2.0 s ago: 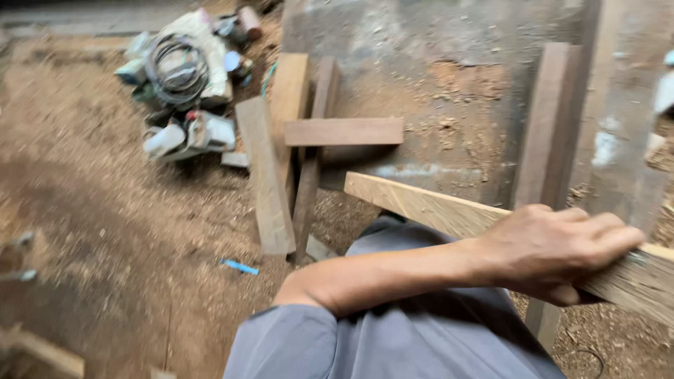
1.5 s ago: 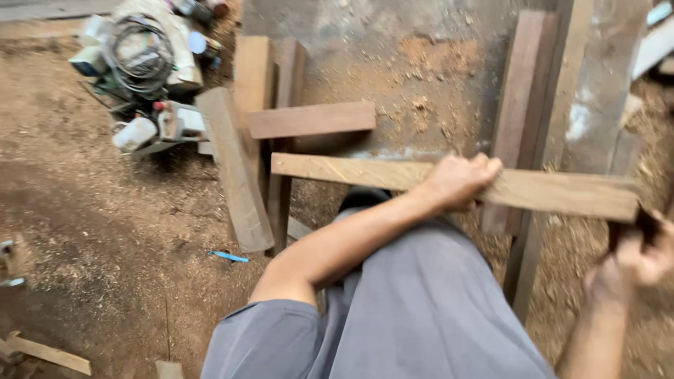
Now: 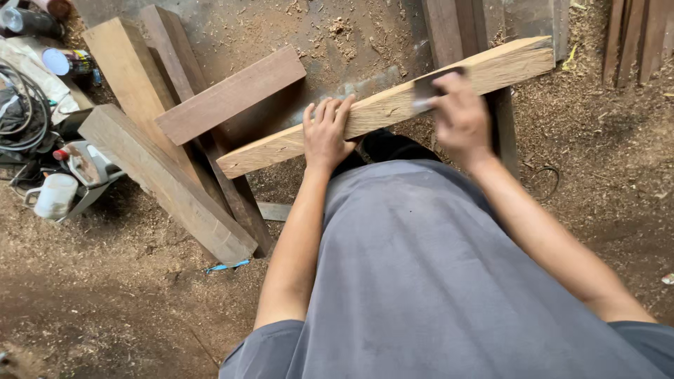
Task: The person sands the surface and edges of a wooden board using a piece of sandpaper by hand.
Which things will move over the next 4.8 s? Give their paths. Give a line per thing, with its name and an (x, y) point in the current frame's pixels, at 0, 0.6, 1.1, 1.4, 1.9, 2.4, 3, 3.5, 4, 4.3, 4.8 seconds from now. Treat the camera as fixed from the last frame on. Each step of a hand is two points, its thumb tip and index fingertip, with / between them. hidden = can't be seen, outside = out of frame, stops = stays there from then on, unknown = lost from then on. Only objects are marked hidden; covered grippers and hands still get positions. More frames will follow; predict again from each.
dark piece of sandpaper: (438, 87) (411, 99) (401, 103) (412, 89) (427, 83) (495, 55) (432, 100) (433, 90) (472, 68) (437, 94) (512, 63)
left hand: (354, 139)/(350, 94) (339, 135)/(342, 100) (344, 138)/(340, 102) (343, 137)/(338, 101) (379, 120)/(365, 89) (374, 89)/(367, 93) stops
right hand: (443, 103)/(439, 98) (405, 108)/(401, 107) (395, 113)/(388, 108) (410, 100)/(401, 97) (425, 99)/(423, 91) (483, 71)/(474, 71) (439, 106)/(429, 101) (439, 102)/(430, 96) (461, 85)/(452, 81) (447, 101)/(438, 103) (502, 77)/(488, 78)

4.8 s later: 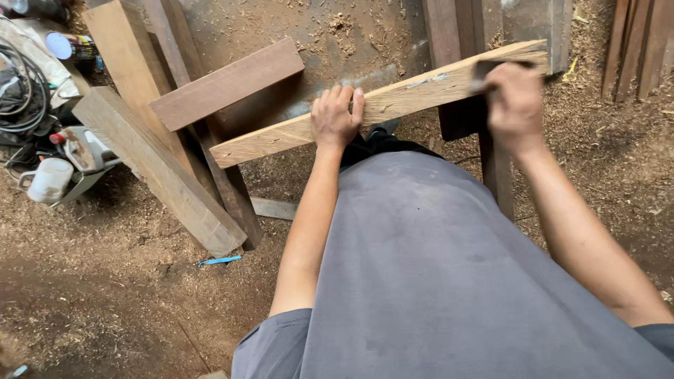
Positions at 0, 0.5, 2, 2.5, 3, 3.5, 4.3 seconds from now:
long pale wooden board: (381, 104) (379, 106) (363, 105) stops
dark piece of sandpaper: (497, 75) (450, 72) (312, 122) (337, 115) (358, 104) (328, 105) (301, 129)
left hand: (360, 91)/(352, 98) (345, 113)/(334, 100) (293, 150)/(276, 119) stops
right hand: (487, 88)/(473, 89) (439, 87)/(432, 83) (320, 135)/(312, 131) (340, 129)/(333, 123) (353, 110)/(347, 110) (325, 117)/(318, 114) (316, 133)/(308, 129)

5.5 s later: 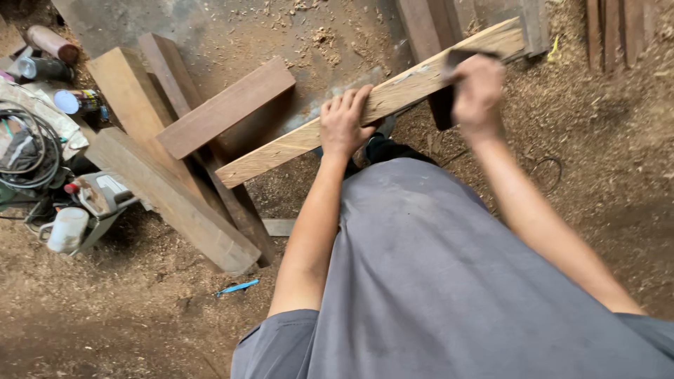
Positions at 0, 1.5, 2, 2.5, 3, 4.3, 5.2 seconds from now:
long pale wooden board: (374, 104) (394, 103) (378, 114) (379, 101) (366, 107) (363, 104) (365, 101)
dark piece of sandpaper: (469, 63) (470, 65) (417, 77) (365, 107) (349, 114) stops
left hand: (373, 129)/(367, 85) (390, 121)/(383, 88) (371, 150)/(325, 109) (307, 154)/(292, 112) (302, 153)/(291, 130) (297, 152)/(286, 131) (297, 152)/(286, 131)
right hand: (452, 79)/(448, 77) (465, 78)/(456, 75) (412, 94)/(403, 87) (371, 120)/(361, 114) (344, 127)/(337, 121) (340, 122)/(333, 119) (340, 123)/(332, 121)

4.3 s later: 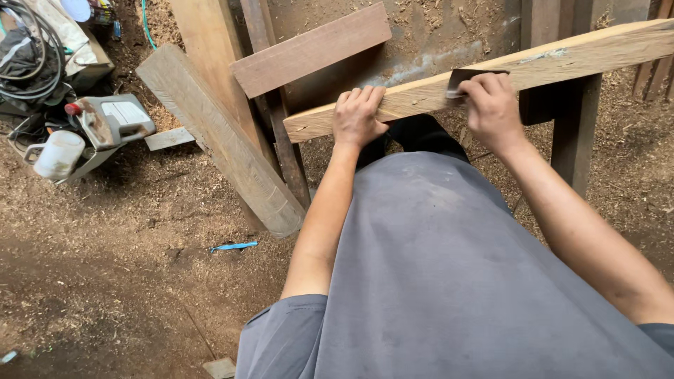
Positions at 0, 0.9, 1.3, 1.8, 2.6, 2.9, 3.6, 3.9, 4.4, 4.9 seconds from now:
dark piece of sandpaper: (474, 83) (470, 86) (457, 90) (428, 94) (440, 93) (441, 93) (443, 96) (435, 96) (410, 98) (423, 101)
right hand: (459, 95)/(452, 89) (457, 97)/(449, 92) (446, 102)/(439, 96) (430, 109)/(419, 99) (438, 110)/(431, 102) (437, 109)/(430, 102) (441, 110)/(434, 105) (432, 110)/(427, 105) (417, 110)/(407, 105) (431, 113)/(422, 108)

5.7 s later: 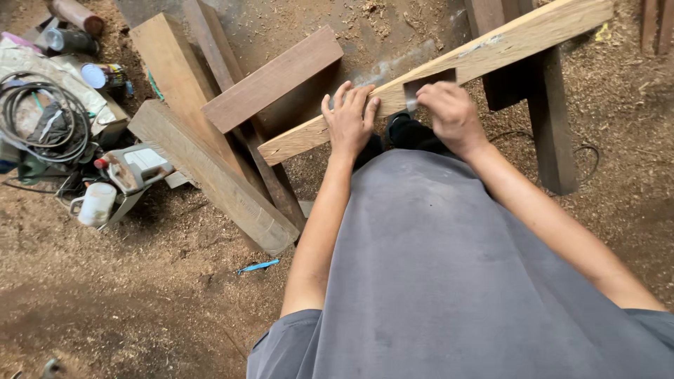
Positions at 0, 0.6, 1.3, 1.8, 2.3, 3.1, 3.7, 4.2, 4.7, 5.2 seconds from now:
long pale wooden board: (434, 78) (435, 87) (437, 85) (417, 92) (408, 102) (414, 98) (427, 95) (433, 91) stops
dark piece of sandpaper: (429, 88) (473, 67) (491, 53) (360, 118) (296, 149) (461, 83) (570, 50) (540, 50) (487, 72) (479, 87)
left hand: (377, 100)/(372, 87) (383, 84)/(376, 89) (357, 118)/(339, 98) (337, 156)/(310, 117) (317, 164)/(275, 130) (384, 143)/(352, 84) (414, 118)/(425, 75) (420, 114)/(427, 74) stops
right hand: (439, 92)/(427, 91) (487, 78)/(469, 78) (475, 70)/(472, 69) (361, 130)/(352, 124) (300, 161)/(287, 156) (460, 95)/(452, 93) (538, 63)/(541, 63) (542, 59)/(530, 55) (508, 79)/(497, 74) (494, 98)/(484, 91)

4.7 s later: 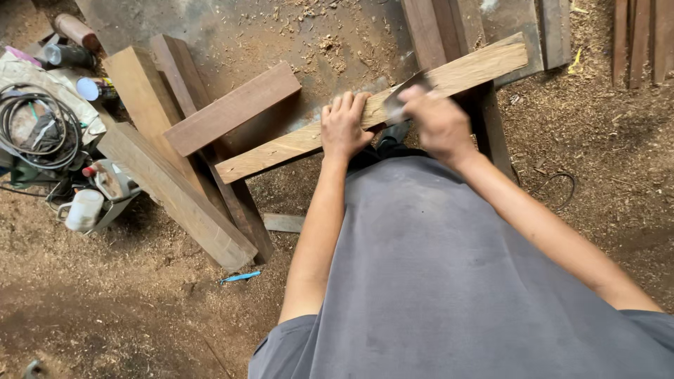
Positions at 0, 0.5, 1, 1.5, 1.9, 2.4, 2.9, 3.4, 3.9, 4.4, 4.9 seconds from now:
long pale wooden board: (374, 111) (375, 114) (377, 113) (374, 114) (363, 113) (357, 111) (356, 113) stops
dark piece of sandpaper: (408, 97) (401, 110) (415, 106) (454, 77) (384, 98) (359, 102) (365, 96) (320, 135) (317, 142) (333, 121) (318, 139)
left hand: (370, 129)/(367, 96) (366, 130)/(367, 99) (367, 132)/(368, 99) (373, 136)/(361, 97) (332, 155)/(306, 107) (308, 150)/(304, 118) (307, 150)/(302, 123) (307, 152)/(302, 125) (305, 150)/(301, 121) (308, 154)/(301, 116) (308, 153)/(300, 126)
right hand: (428, 104)/(417, 98) (418, 121)/(405, 115) (432, 117)/(422, 113) (452, 95)/(443, 90) (398, 108)/(383, 102) (365, 119)/(355, 114) (358, 115)/(344, 107) (337, 143)/(323, 137) (328, 150)/(316, 146) (338, 140)/(326, 134) (333, 145)/(323, 140)

